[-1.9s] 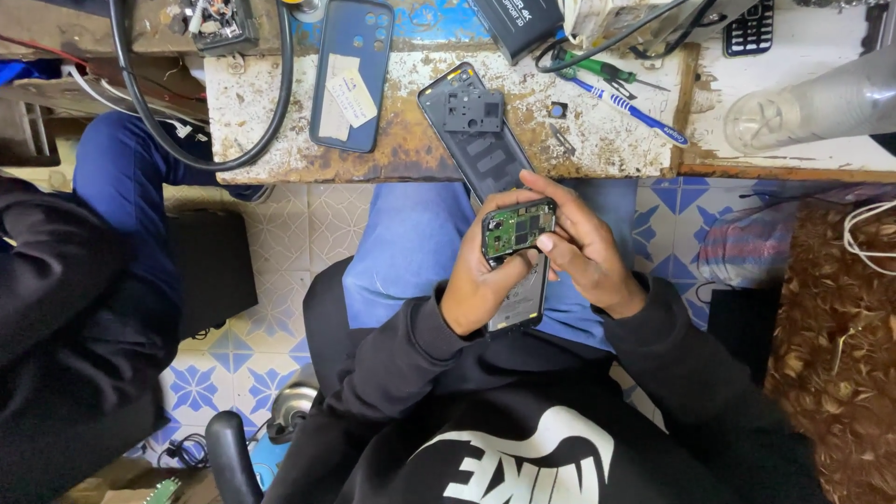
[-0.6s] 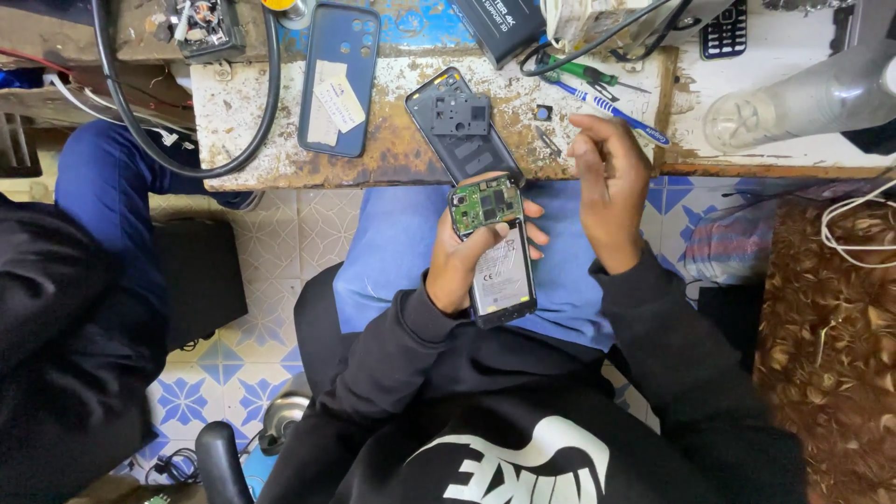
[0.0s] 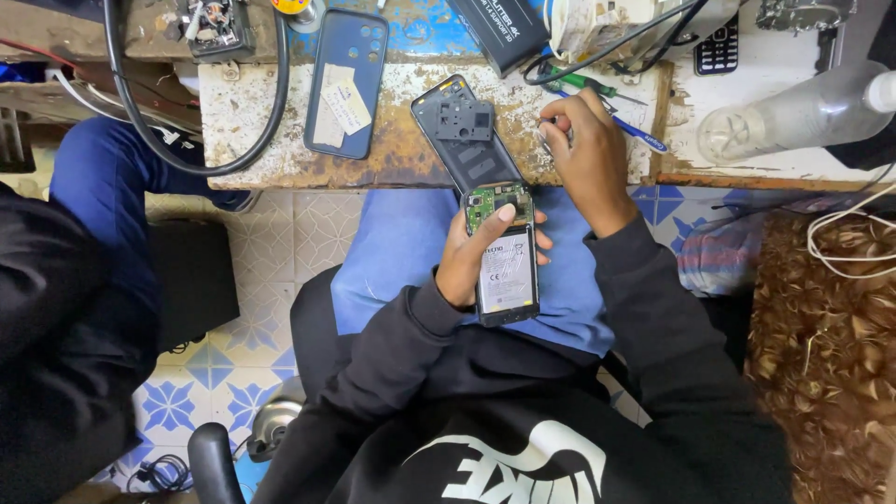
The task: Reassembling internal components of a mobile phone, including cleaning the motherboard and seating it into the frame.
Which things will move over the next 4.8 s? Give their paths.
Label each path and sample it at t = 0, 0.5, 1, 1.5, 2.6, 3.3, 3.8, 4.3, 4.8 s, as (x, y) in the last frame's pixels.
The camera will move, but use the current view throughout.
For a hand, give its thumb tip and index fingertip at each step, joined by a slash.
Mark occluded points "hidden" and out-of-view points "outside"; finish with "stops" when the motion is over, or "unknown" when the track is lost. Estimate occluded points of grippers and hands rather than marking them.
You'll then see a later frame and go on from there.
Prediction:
opened smartphone with green motherboard: (504, 253) (494, 243) (488, 242) (490, 244) (489, 245) (486, 243) (481, 240) stops
small black and blue sensor module: (549, 120) (521, 167) hidden hidden hidden hidden hidden hidden hidden
left hand: (511, 209)/(532, 212) (442, 192)/(514, 164) (440, 187)/(503, 161) (442, 188)/(501, 165) (450, 196)/(502, 169) (449, 198)/(502, 165) (437, 197)/(491, 163) stops
right hand: (550, 125)/(547, 119) (530, 176)/(526, 158) (485, 209)/(469, 197) (488, 208)/(474, 200) (487, 216)/(485, 207) (488, 218)/(488, 210) (482, 216)/(482, 208) stops

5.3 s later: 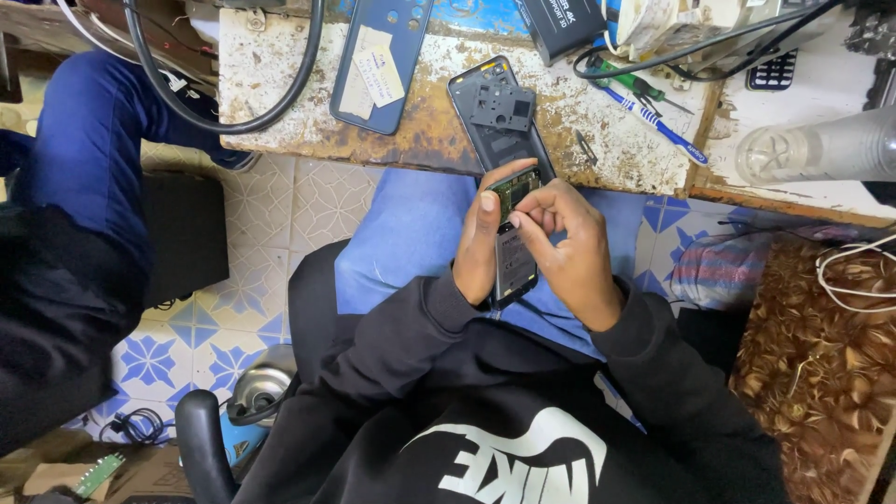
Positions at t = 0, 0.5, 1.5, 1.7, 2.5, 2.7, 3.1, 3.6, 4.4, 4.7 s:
opened smartphone with green motherboard: (514, 238) (515, 243) (511, 249) (513, 248) (512, 251) (510, 251) (512, 253) (520, 251) stops
left hand: (485, 192)/(528, 156) (496, 197)/(536, 162) (497, 202)/(545, 168) (504, 208)/(549, 172) (456, 181)/(544, 167) (456, 182)/(547, 174) (467, 188)/(539, 173) (471, 203)/(541, 170) (471, 211)/(541, 180) (476, 214)/(545, 176)
right hand: (514, 213)/(521, 209) (519, 217)/(523, 213) (521, 225)/(523, 224) (522, 224)/(523, 222) (562, 210)/(547, 205) (578, 208)/(557, 199) (533, 223)/(542, 217) (523, 231)/(528, 224) (506, 241)/(531, 236) (508, 241)/(536, 232)

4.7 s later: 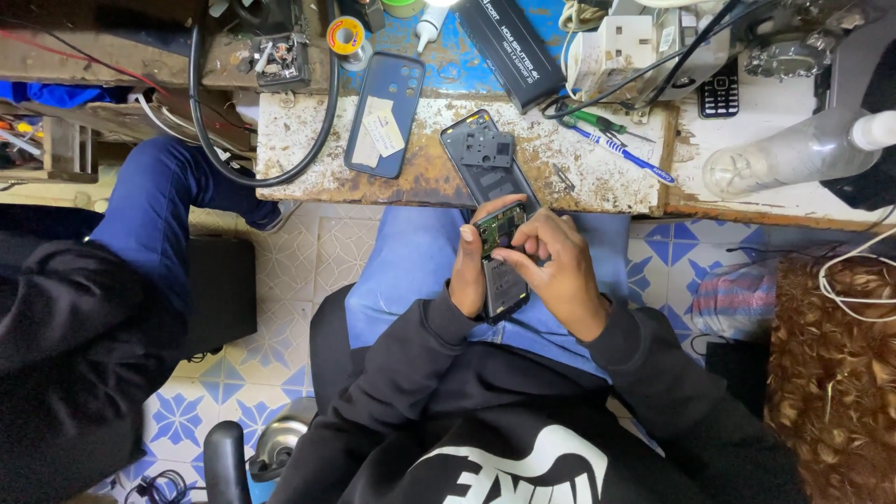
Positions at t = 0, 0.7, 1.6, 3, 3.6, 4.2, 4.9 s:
opened smartphone with green motherboard: (504, 263) (507, 261) (501, 261) (501, 264) (504, 264) (507, 266) (483, 247)
left hand: (459, 225)/(519, 194) (482, 230)/(530, 198) (466, 215)/(522, 192) (480, 225)/(527, 197) (471, 212)/(530, 193) (478, 217)/(524, 193) (429, 215)/(482, 180)
right hand: (494, 253)/(517, 242) (501, 255)/(520, 245) (499, 248)/(509, 249) (499, 251)/(512, 252) (500, 243)/(511, 249) (499, 244)/(515, 257) (473, 309)/(504, 237)

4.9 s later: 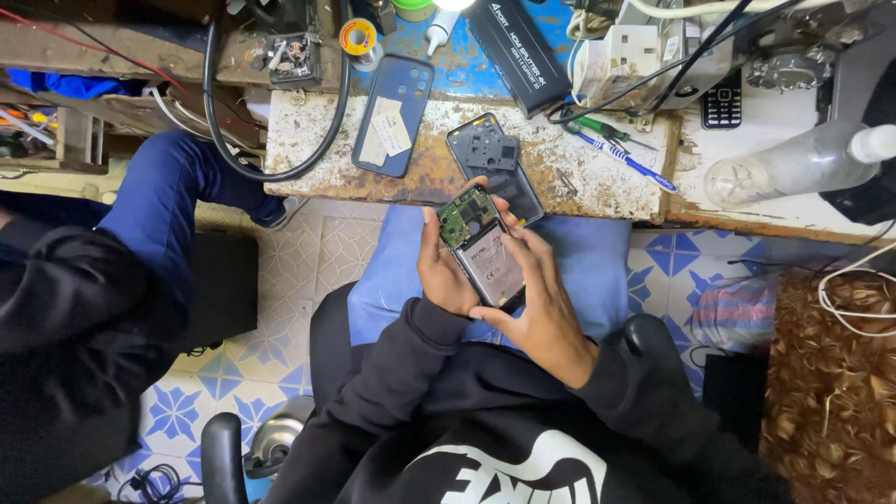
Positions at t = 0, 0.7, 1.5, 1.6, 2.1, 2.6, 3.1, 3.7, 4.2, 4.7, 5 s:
opened smartphone with green motherboard: (484, 248) (485, 259) (483, 269) (483, 269) (486, 267) (479, 276) (479, 282) (481, 266) (495, 266) stops
left hand: (433, 215)/(486, 183) (432, 230)/(478, 179) (439, 259)/(478, 253) (442, 259)/(479, 255) (465, 261)/(492, 249) (467, 251)/(478, 247) (441, 284)/(464, 271) (472, 261)/(488, 261) (499, 232)/(507, 243) (518, 231)/(511, 232) (517, 232)/(509, 230)
right hand: (473, 309)/(505, 238) (490, 329)/(498, 238) (500, 332)/(490, 253) (502, 326)/(492, 253) (500, 324)/(496, 253) (490, 336)/(498, 253) (494, 331)/(490, 265) (498, 318)/(493, 266) (523, 268)/(518, 280) stops

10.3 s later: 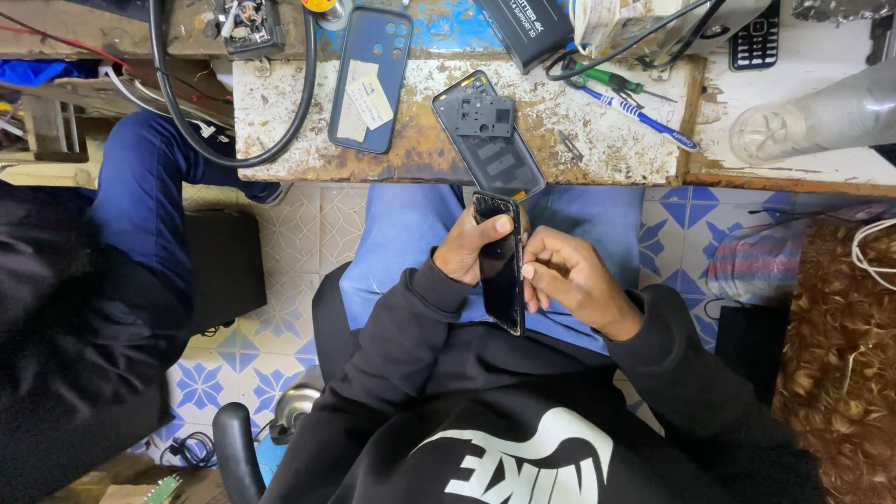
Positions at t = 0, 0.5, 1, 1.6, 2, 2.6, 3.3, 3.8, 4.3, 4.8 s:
opened smartphone with green motherboard: (500, 263) (499, 262) (499, 262) (499, 260) (498, 259) (497, 260) (497, 259) (497, 259) (498, 259) (489, 228)
left hand: (523, 220)/(515, 215) (514, 216)/(515, 214) (521, 216)/(516, 215) (520, 215)/(512, 214) (517, 214)/(510, 211) (519, 215)/(508, 213) (517, 216)/(509, 211) (517, 216)/(509, 210) (512, 212)/(504, 208) (465, 183)/(488, 184)
right hand: (525, 269)/(521, 274) (524, 267)/(520, 270) (524, 267)/(520, 270) (524, 263)/(520, 267) (523, 263)/(521, 267) (526, 262)/(520, 267) (524, 263)/(519, 268) (525, 263)/(519, 268) (523, 257)/(518, 261) (510, 238)/(485, 237)

